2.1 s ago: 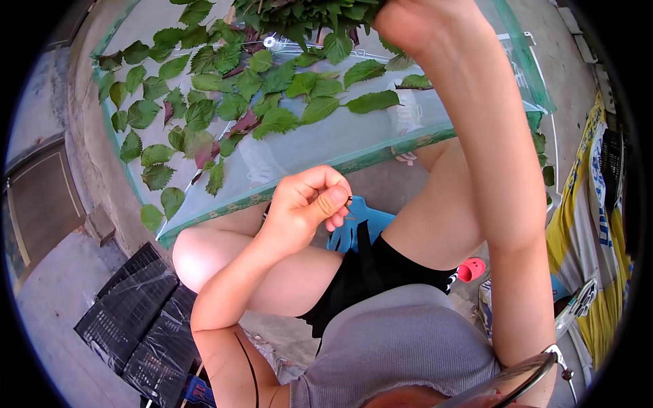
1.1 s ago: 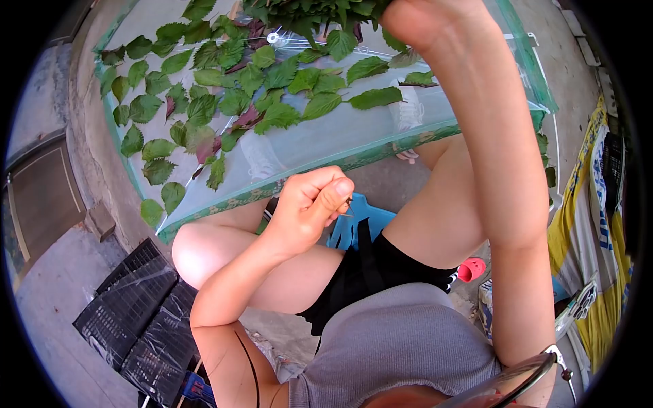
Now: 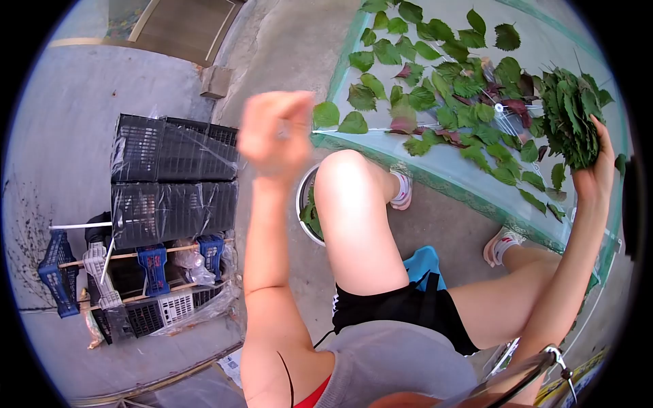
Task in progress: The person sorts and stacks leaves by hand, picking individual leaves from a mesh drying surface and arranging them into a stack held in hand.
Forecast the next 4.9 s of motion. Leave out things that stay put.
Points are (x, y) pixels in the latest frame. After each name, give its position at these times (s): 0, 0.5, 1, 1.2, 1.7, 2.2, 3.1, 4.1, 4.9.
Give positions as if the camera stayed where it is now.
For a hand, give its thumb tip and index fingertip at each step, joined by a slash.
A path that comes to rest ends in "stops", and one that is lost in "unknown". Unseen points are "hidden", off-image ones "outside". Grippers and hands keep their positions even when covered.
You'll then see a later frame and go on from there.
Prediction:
stack of green leaves: (571, 117) (569, 125) (583, 126) (580, 128) (578, 130) (575, 130) (573, 137) (568, 135) (568, 134)
serrated green leaf with purple underside: (449, 136) (449, 136) (449, 136) (449, 136) (449, 136) (455, 142) (471, 154) (465, 167) (465, 167)
left hand: (305, 97)/(305, 96) (334, 94)/(324, 102) (469, 120)/(459, 115) (470, 105)/(455, 105) (439, 116)/(436, 110) (455, 146)/(462, 139) (469, 134)/(469, 134) (454, 145)/(460, 142) (454, 131)/(453, 127)
right hand: (593, 121)/(586, 112) (591, 123)/(584, 117) (606, 116)/(597, 104) (605, 118)/(598, 107) (603, 118)/(597, 111) (600, 117)/(594, 109) (603, 122)/(597, 116) (595, 116)/(591, 113) (594, 116)/(590, 112)

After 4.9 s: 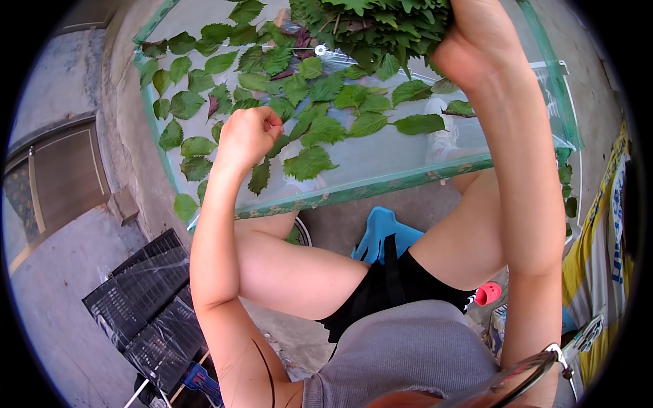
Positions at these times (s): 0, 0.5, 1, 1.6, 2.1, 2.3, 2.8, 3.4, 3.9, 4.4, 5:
stack of green leaves: (380, 26) (379, 27) (383, 23) (385, 14) outside outside hidden hidden hidden hidden (327, 10)
left hand: (277, 131)/(275, 127) (292, 116)/(283, 116) (293, 112)/(280, 115) (295, 94)/(295, 94) (296, 94)/(291, 97) (319, 94)/(309, 94) (432, 269)/(421, 257) (447, 259)/(439, 250) (437, 231)/(430, 224) (391, 172)/(384, 167) (311, 107)/(304, 100)
right hand: outside outside outside outside outside outside outside outside/(352, 3) outside/(340, 5) (317, 2)/(314, 9) (327, 0)/(319, 1)

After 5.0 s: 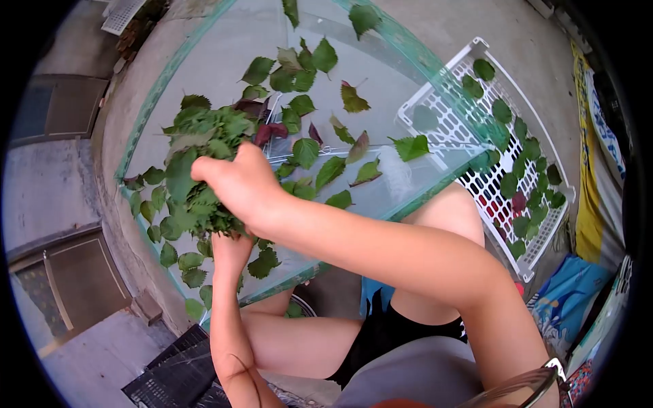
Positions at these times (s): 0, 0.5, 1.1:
stack of green leaves: (206, 173) (218, 150) (228, 152)
right hand: (201, 168)/(200, 167) (214, 119)/(214, 122) (224, 124)/(224, 124)

